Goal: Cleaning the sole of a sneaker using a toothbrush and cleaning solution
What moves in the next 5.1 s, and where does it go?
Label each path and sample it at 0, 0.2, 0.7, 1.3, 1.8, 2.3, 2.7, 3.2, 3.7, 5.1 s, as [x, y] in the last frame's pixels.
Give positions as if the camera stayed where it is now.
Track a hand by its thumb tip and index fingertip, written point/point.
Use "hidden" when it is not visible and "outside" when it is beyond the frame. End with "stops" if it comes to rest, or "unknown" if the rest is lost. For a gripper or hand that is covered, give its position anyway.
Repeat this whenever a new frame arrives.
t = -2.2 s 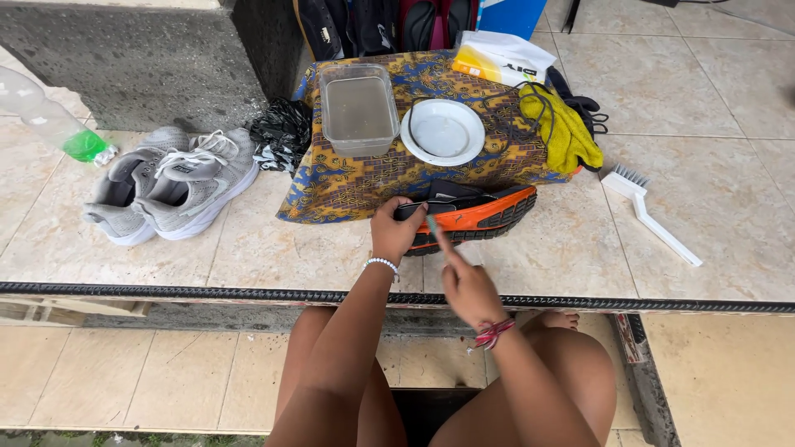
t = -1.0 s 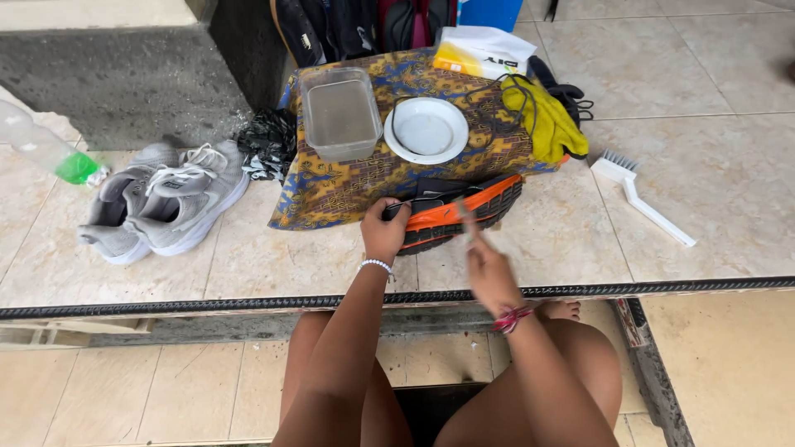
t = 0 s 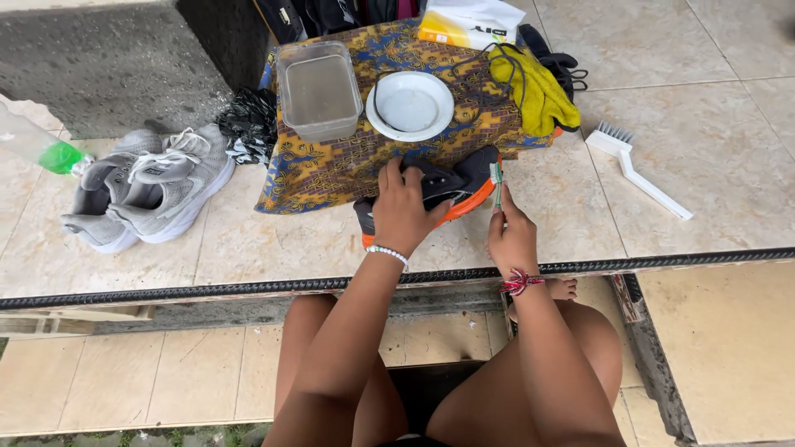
black sneaker with orange sole: [432, 199] [440, 203] [426, 200] [427, 200] [423, 200] [433, 193] [454, 201] [456, 201] [450, 197] [445, 183]
green toothbrush: [497, 189] [510, 180] [479, 178] [498, 174] [495, 173] [501, 169] [456, 200] [449, 195] [467, 187] [400, 111]
left hand: [446, 203]/[416, 181] [448, 222]/[429, 201] [437, 226]/[421, 208] [436, 225]/[424, 205] [369, 207]/[329, 194] [378, 216]/[377, 196] [394, 217]/[401, 202] [394, 218]/[401, 201] [391, 217]/[401, 200] [383, 128]/[360, 129]
right hand: [501, 214]/[502, 188] [508, 201]/[512, 179] [476, 206]/[479, 175] [485, 206]/[499, 174] [483, 208]/[498, 176] [491, 198]/[509, 169] [474, 221]/[470, 187] [465, 223]/[448, 201] [478, 216]/[470, 190] [426, 129]/[416, 120]

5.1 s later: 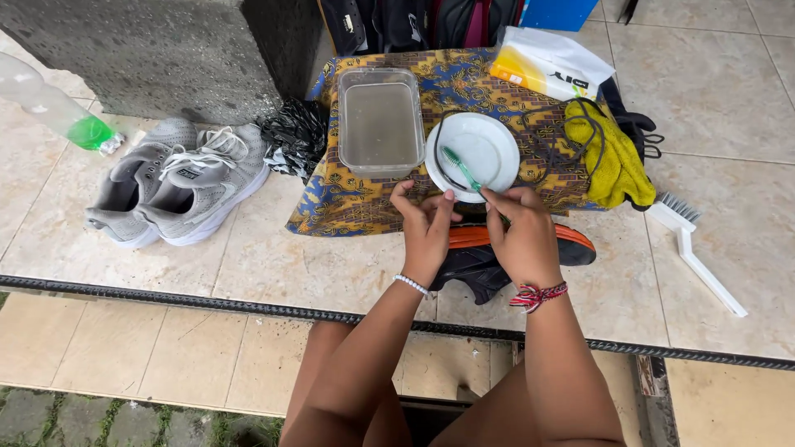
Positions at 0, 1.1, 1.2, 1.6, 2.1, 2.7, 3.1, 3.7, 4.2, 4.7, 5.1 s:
green toothbrush: [470, 176] [509, 202] [511, 194] [472, 233] [527, 207] [534, 234] [496, 232] [498, 233] [517, 222] [509, 218] [475, 225]
small white plate: [472, 156] [471, 193] [471, 195] [468, 193] [487, 195] [469, 195] [463, 185] [463, 185] [475, 177] stops
left hand: [447, 193]/[419, 183] [451, 216]/[429, 182] [453, 217]/[432, 185] [430, 208]/[432, 190] [445, 214]/[450, 192] [435, 210]/[430, 186] [436, 207]/[437, 197] [434, 216]/[441, 201] [438, 205]/[448, 197] [439, 205]/[453, 204] [437, 209]/[452, 203]
right hand: [495, 203]/[484, 189] [525, 227]/[514, 204] [529, 225]/[518, 202] [488, 253]/[474, 233] [545, 233]/[530, 206] [550, 253]/[536, 234] [521, 245]/[507, 226] [522, 251]/[507, 231] [538, 236]/[521, 215] [533, 233]/[515, 211] [508, 245]/[488, 225]

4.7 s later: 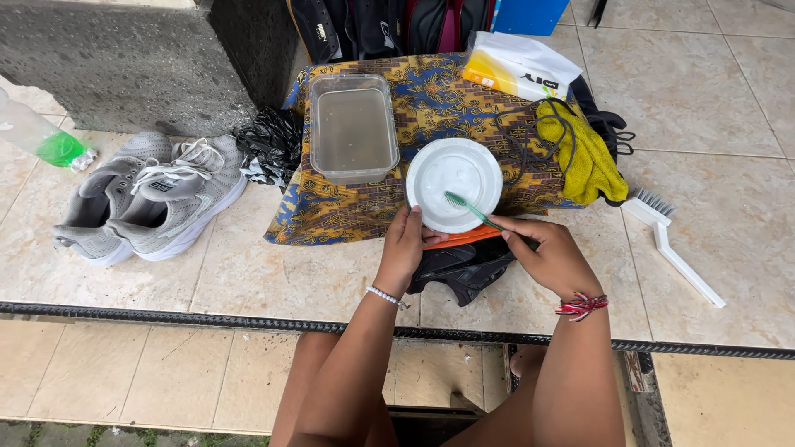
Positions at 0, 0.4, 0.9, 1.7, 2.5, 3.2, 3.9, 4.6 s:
black sneaker with orange sole: [477, 261] [477, 261] [477, 261] [477, 261] [477, 261] [481, 282] [492, 278] [488, 277]
green toothbrush: [483, 217] [451, 226] [459, 186] [450, 197] [497, 221] [481, 281] [480, 292] [490, 278]
small white plate: [453, 185] [451, 182] [454, 184] [456, 187] [448, 150] stops
left hand: [415, 208]/[430, 207] [414, 212]/[429, 206] [420, 215]/[435, 211] [421, 214]/[435, 217] [414, 240]/[382, 214] [438, 282]/[403, 256] [445, 281]/[406, 256] [437, 278]/[407, 254]
right hand: [507, 231]/[488, 210] [485, 245]/[464, 225] [481, 221]/[467, 195] [476, 227]/[460, 203] [509, 244]/[480, 233] [490, 312]/[487, 273] [486, 319]/[482, 283] [491, 313]/[481, 301]

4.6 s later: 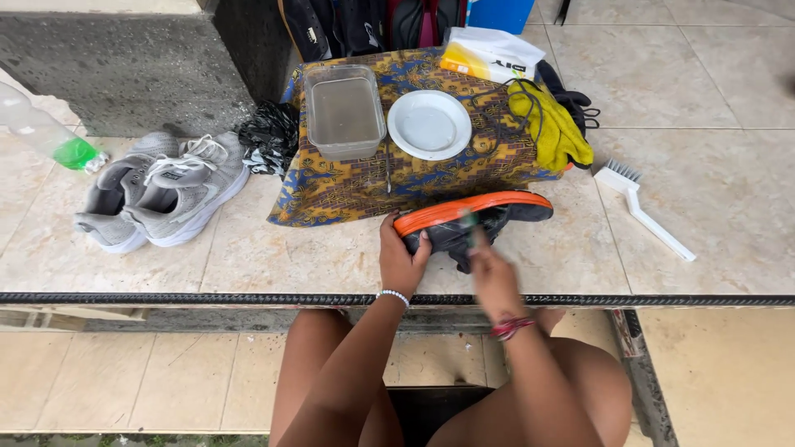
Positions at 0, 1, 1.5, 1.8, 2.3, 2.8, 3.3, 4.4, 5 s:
black sneaker with orange sole: [470, 223] [470, 223] [471, 223] [471, 218] [475, 223] [471, 225] [469, 223] [460, 223] [450, 220]
green toothbrush: [473, 232] [511, 219] [515, 213] [458, 224] [445, 233] [435, 245] [459, 234] [464, 221] [453, 214]
left hand: [425, 234]/[398, 217] [423, 233]/[397, 216] [424, 234]/[396, 217] [424, 232]/[396, 213] [436, 235]/[401, 215] [421, 232]/[400, 220] [426, 233]/[399, 222] [432, 248]/[389, 224] [420, 236]/[374, 214]
right hand: [476, 263]/[467, 254] [503, 244]/[521, 203] [510, 235]/[526, 200] [464, 254]/[459, 220] [456, 267]/[444, 229] [452, 282]/[438, 238] [469, 261]/[461, 227] [467, 259]/[456, 245] [459, 252]/[451, 217]

